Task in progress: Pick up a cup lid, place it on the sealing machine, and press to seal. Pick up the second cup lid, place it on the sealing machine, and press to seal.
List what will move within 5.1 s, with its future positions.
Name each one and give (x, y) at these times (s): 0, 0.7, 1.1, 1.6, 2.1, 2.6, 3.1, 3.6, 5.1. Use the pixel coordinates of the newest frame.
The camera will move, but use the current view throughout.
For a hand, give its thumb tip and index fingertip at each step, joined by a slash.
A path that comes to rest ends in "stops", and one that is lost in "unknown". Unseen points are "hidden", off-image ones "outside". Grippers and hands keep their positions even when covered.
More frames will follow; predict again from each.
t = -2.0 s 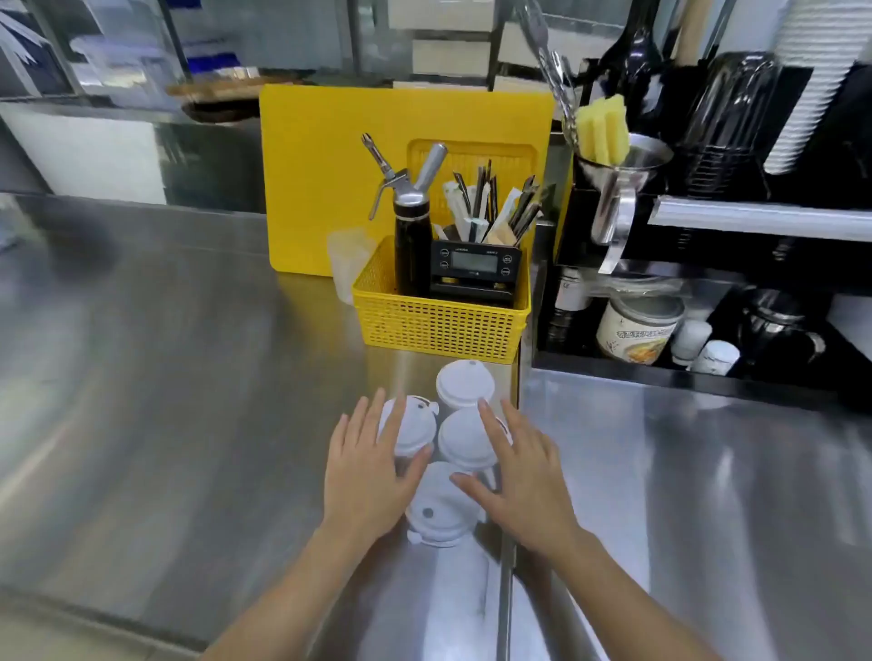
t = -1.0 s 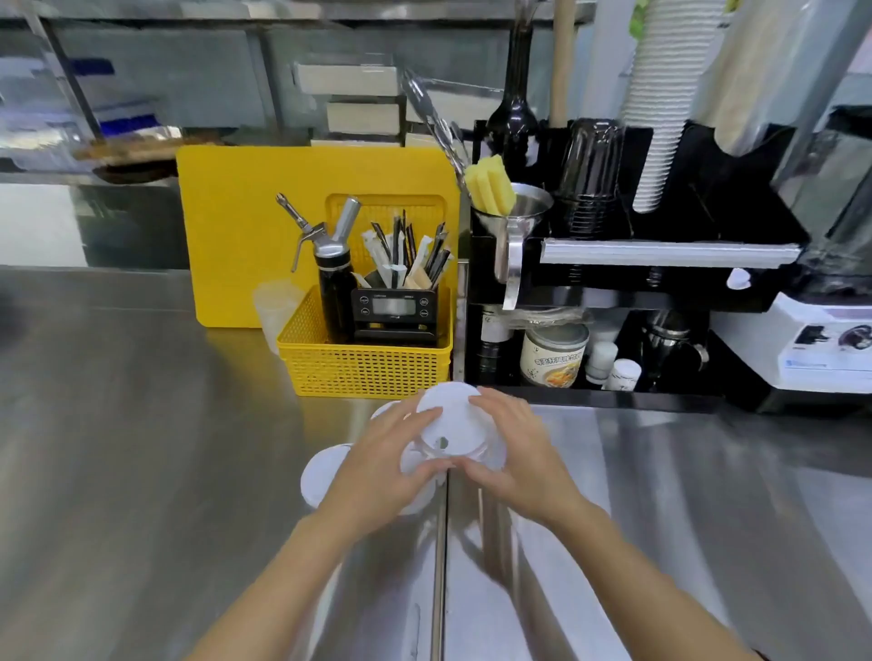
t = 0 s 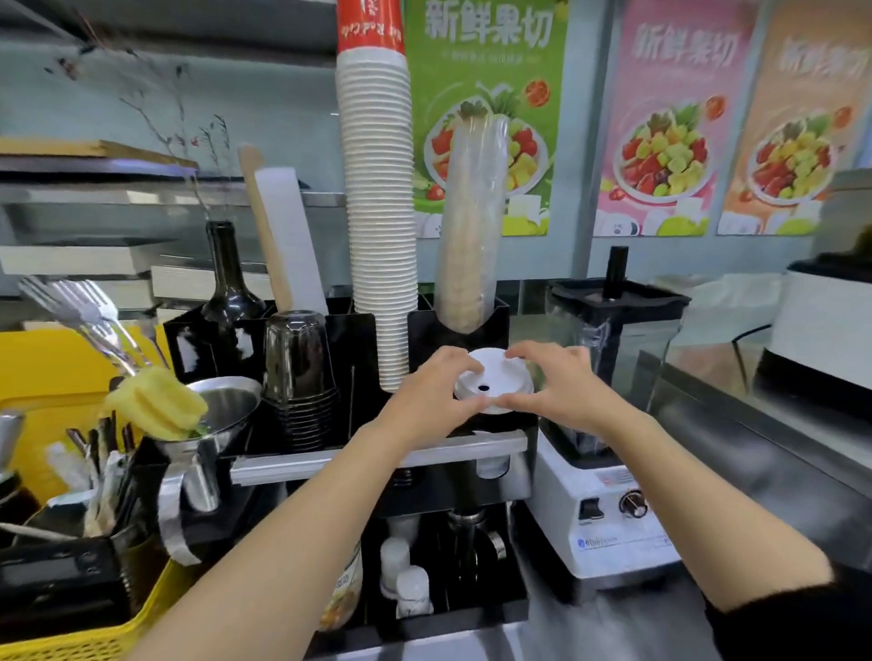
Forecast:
white plastic cup lid: (493, 379) (493, 403) (485, 428) hidden hidden hidden hidden hidden hidden
white plastic cup lid: outside outside outside outside outside outside outside (318, 471) (472, 426)
left hand: (494, 395)/(487, 370) (485, 419)/(480, 403) (484, 412)/(483, 396) (365, 441)/(353, 381) outside outside outside (295, 515)/(295, 441) (446, 416)/(439, 370)
right hand: (491, 393)/(499, 351) (487, 416)/(491, 391) (485, 414)/(479, 399) (393, 464)/(398, 359) outside/(41, 568) outside outside (279, 549)/(317, 442) (456, 403)/(458, 352)

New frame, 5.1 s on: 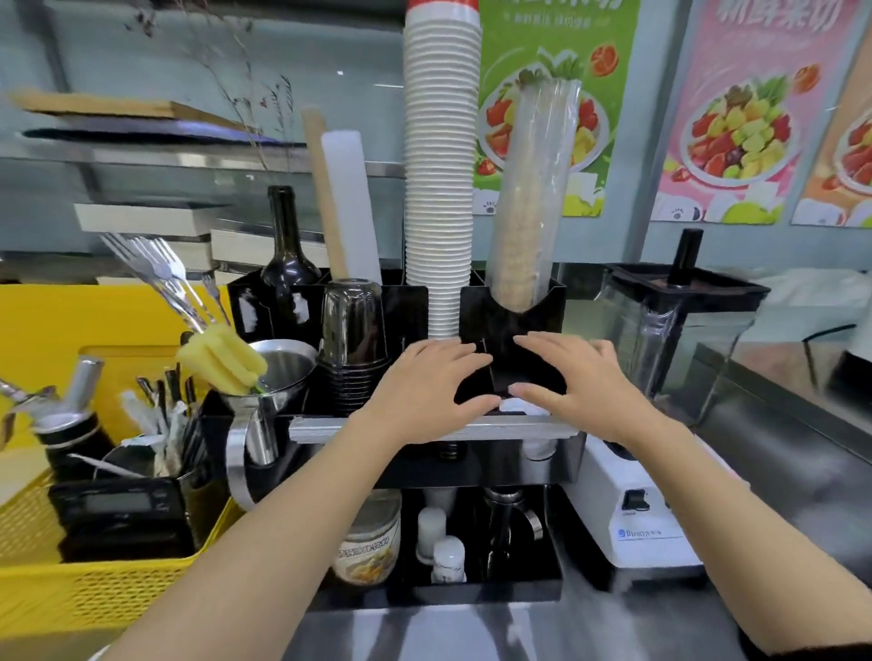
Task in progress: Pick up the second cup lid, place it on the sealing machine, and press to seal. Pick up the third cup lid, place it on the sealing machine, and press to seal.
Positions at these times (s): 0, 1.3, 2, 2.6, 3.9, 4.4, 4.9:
white plastic cup lid: hidden outside (99, 461) (514, 351) (518, 407) stops
left hand: (499, 394)/(491, 347) outside (10, 543)/(23, 423) (513, 382)/(500, 332) (490, 389)/(485, 339) (161, 506)/(167, 413) outside/(58, 610)
right hand: (509, 382)/(512, 330) outside (11, 544)/(94, 421) (516, 385)/(529, 326) (495, 385)/(499, 330) (194, 516)/(193, 395) outside/(124, 582)

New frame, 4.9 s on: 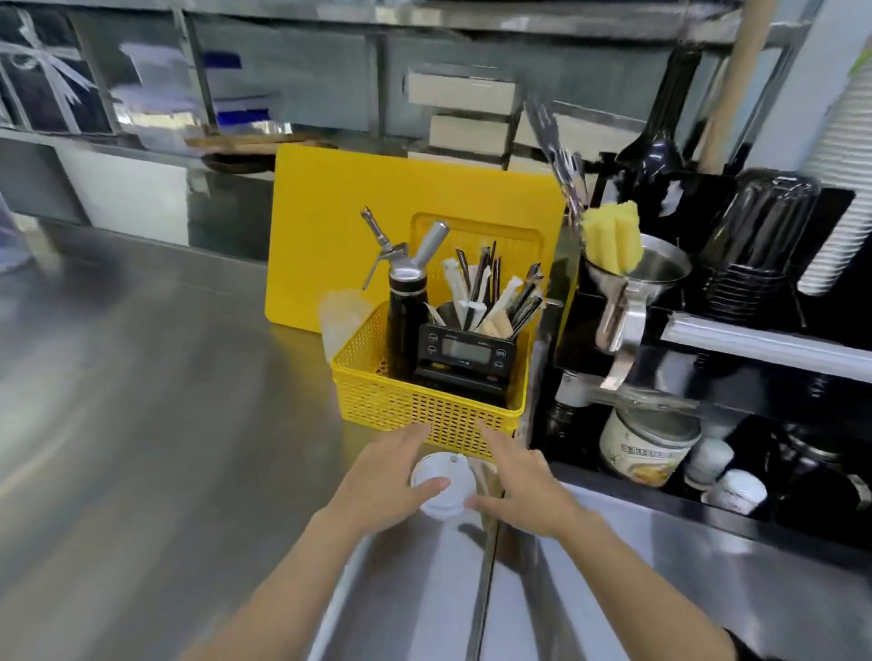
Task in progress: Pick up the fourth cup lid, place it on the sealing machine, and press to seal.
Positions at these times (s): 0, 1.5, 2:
white plastic cup lid: (444, 484) (850, 259) outside
left hand: (449, 474)/(433, 418) (852, 283)/(820, 224) outside
right hand: (460, 496)/(476, 413) outside outside

